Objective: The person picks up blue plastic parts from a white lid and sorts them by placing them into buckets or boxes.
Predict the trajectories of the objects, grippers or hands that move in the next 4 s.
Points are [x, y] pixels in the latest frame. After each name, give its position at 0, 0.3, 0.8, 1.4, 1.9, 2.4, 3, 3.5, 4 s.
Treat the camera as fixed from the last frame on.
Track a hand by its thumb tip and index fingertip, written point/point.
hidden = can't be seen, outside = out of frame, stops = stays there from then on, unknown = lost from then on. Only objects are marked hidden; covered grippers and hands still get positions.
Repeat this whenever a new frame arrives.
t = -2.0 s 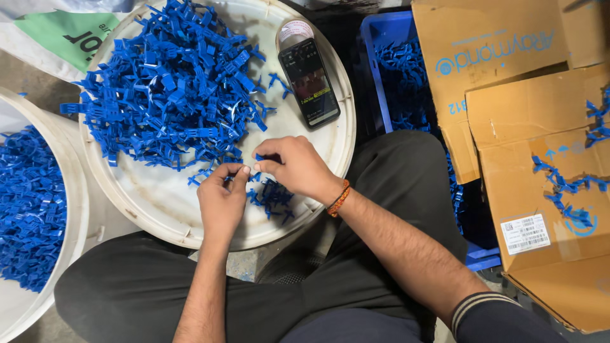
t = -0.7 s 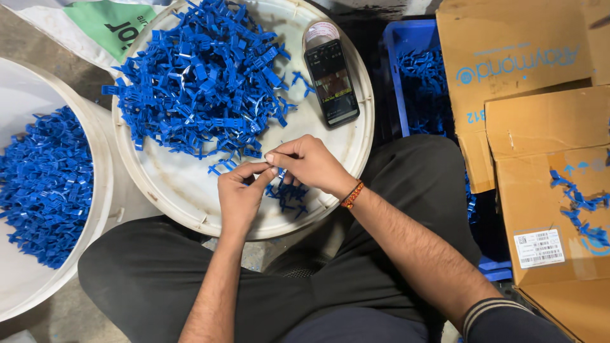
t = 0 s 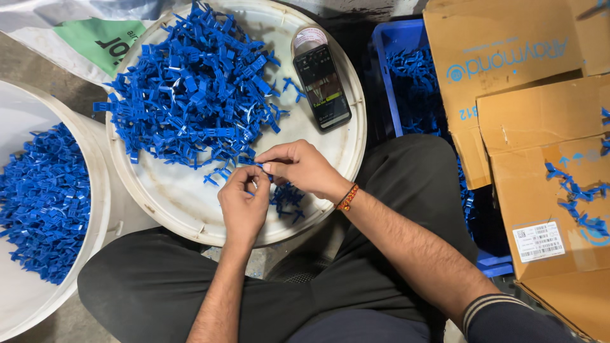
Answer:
small blue plastic part: [260, 168] [259, 153] [280, 144] [277, 160] [284, 154] [291, 148] hidden hidden hidden
small blue plastic part: hidden hidden hidden [221, 178] [221, 178] [218, 176] [239, 173] [242, 181] hidden
left hand: [264, 173]/[262, 175] [253, 168]/[256, 170] [263, 187]/[257, 179] [214, 186]/[221, 175] [232, 205]/[218, 200] [232, 181]/[218, 172] [232, 167]/[234, 169] [232, 173]/[237, 176] [223, 177]/[232, 179]
right hand: [265, 168]/[256, 163] [267, 158]/[259, 149] [271, 150]/[265, 145] [264, 166]/[263, 163] [264, 188]/[255, 186] [281, 127]/[281, 138] [253, 170]/[257, 178] [257, 185]/[255, 194] [273, 191]/[273, 183]

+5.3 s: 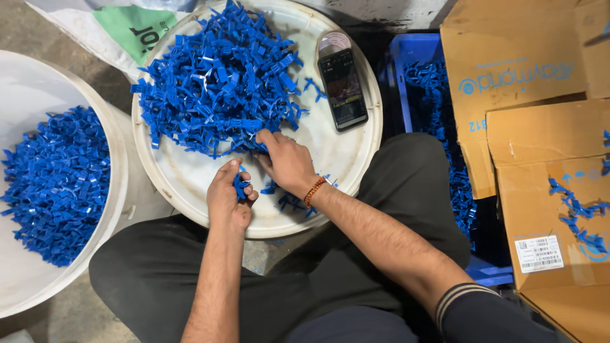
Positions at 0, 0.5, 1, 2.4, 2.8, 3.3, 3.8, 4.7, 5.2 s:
handful of blue plastic clips: [240, 186] [251, 185] [255, 181] [254, 181] [250, 179] [252, 179] [248, 180] stops
small blue plastic part: [259, 146] [285, 140] [287, 135] [279, 143] hidden hidden hidden hidden hidden
long blue plastic part: hidden hidden hidden hidden hidden [279, 151] [276, 152] [267, 173] [278, 163]
left hand: [234, 161]/[238, 161] [251, 152]/[253, 159] [249, 151]/[257, 151] [250, 150]/[258, 152] [244, 151]/[248, 163] [256, 159]/[247, 161] [249, 157]/[243, 156] [265, 161]/[262, 157] [250, 158]/[249, 157]
right hand: [260, 157]/[262, 141] [285, 149]/[285, 136] [292, 141]/[288, 134] [289, 143]/[281, 151] [275, 155]/[280, 152] [286, 165]/[289, 163] [295, 151]/[291, 150] [279, 176]/[278, 181] [291, 157]/[284, 142]

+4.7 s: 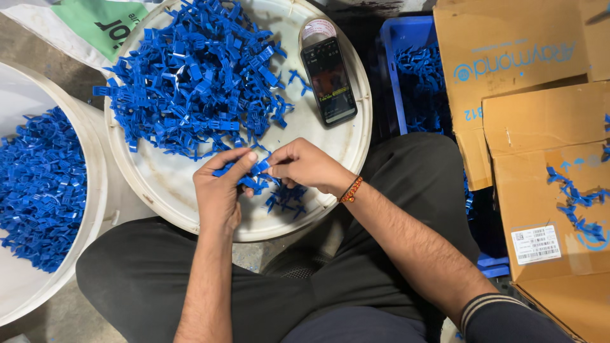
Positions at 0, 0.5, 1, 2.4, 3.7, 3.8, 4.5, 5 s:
long blue plastic part: [255, 169] [266, 158] [273, 138] [245, 156] hidden hidden hidden hidden
left hand: [252, 156]/[249, 152] [237, 154]/[236, 152] [240, 154]/[244, 155] [230, 150]/[232, 150] [241, 152]/[243, 157] [227, 150]/[234, 155] [231, 149]/[231, 154] [240, 150]/[244, 152]
right hand: [268, 171]/[268, 176] [279, 151]/[272, 135] [280, 134]/[270, 119] [258, 159]/[257, 145] [264, 180]/[274, 179] [261, 183]/[266, 180] [285, 161]/[292, 157] [268, 169]/[268, 177]

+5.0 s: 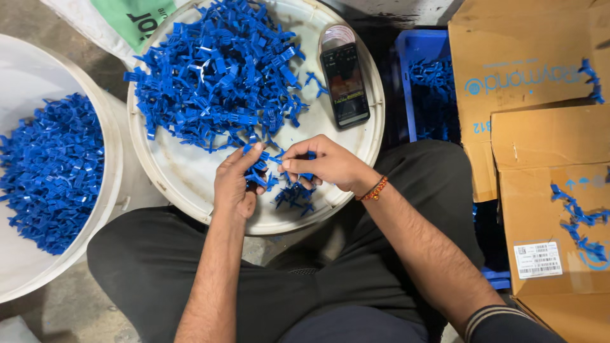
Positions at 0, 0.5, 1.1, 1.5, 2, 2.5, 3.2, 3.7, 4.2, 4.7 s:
handful of blue plastic clips: [255, 173] [259, 174] [253, 168] [243, 165] [253, 169] [269, 174] [235, 159] [231, 161] [51, 168] hidden
small blue plastic part: hidden hidden hidden hidden hidden hidden [282, 150] [282, 164] [281, 159] [277, 152]
left hand: [258, 145]/[261, 147] [260, 145]/[265, 149] [265, 151]/[263, 154] [238, 140]/[245, 143] [247, 145]/[255, 148] [260, 152]/[271, 152] [218, 140]/[235, 136] [215, 141]/[230, 139] [8, 153]/[38, 139] [164, 158]/[169, 149]
right hand: [285, 164]/[284, 172] [280, 171]/[284, 154] [281, 181]/[293, 178] [311, 146]/[312, 142] [296, 156]/[301, 152] [263, 163]/[265, 153] [296, 153]/[291, 142] [287, 161]/[298, 153] [293, 161]/[297, 152] [284, 157]/[288, 147]

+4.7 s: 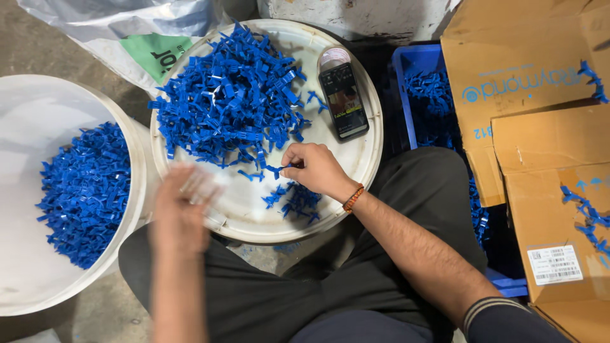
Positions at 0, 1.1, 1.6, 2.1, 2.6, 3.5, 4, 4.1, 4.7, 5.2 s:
handful of blue plastic clips: hidden [238, 186] [236, 191] [238, 188] [240, 189] [258, 191] [262, 193] [259, 192] [251, 188] [245, 181]
cluster of blue plastic parts: hidden hidden hidden [245, 105] [264, 112] [297, 153] [284, 157] [279, 162] [306, 171] hidden
left hand: [176, 178]/[181, 171] [229, 173]/[234, 167] [226, 165]/[237, 171] [232, 159]/[240, 165] [233, 158]/[241, 164] [250, 159]/[261, 169] [256, 162]/[260, 170] [252, 161]/[259, 170] [245, 160]/[260, 171] [257, 161]/[263, 169]
right hand: [283, 173]/[287, 164] [303, 163]/[304, 156] [274, 88]/[281, 72] [237, 120]/[244, 92] [254, 126]/[260, 114] [305, 149]/[299, 144] [284, 159]/[279, 154] [283, 164]/[280, 160] [292, 148]/[288, 161] [272, 187]/[274, 190]

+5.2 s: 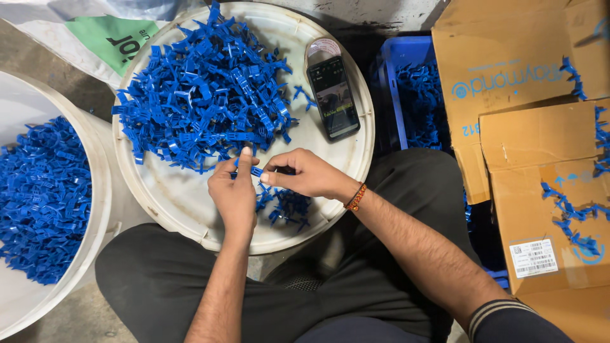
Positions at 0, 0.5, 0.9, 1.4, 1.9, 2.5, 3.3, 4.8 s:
handful of blue plastic clips: [234, 174] [229, 178] [221, 187] [227, 193] [239, 195] [250, 187] [250, 193] [243, 194]
small blue plastic part: hidden hidden [271, 178] [265, 181] [250, 174] [255, 180] hidden hidden
left hand: [247, 152]/[253, 161] [218, 154]/[232, 172] [215, 161]/[220, 169] [226, 159]/[227, 166] [237, 160]/[241, 168] [247, 161]/[251, 173] [246, 171]/[249, 177] [227, 162]/[240, 186]
right hand: [265, 181]/[267, 183] [278, 207]/[288, 197] [284, 158]/[287, 152] [280, 185]/[272, 182] [268, 183]/[266, 192] [260, 195]/[259, 187] [269, 173]/[271, 153] [269, 130]/[262, 112]

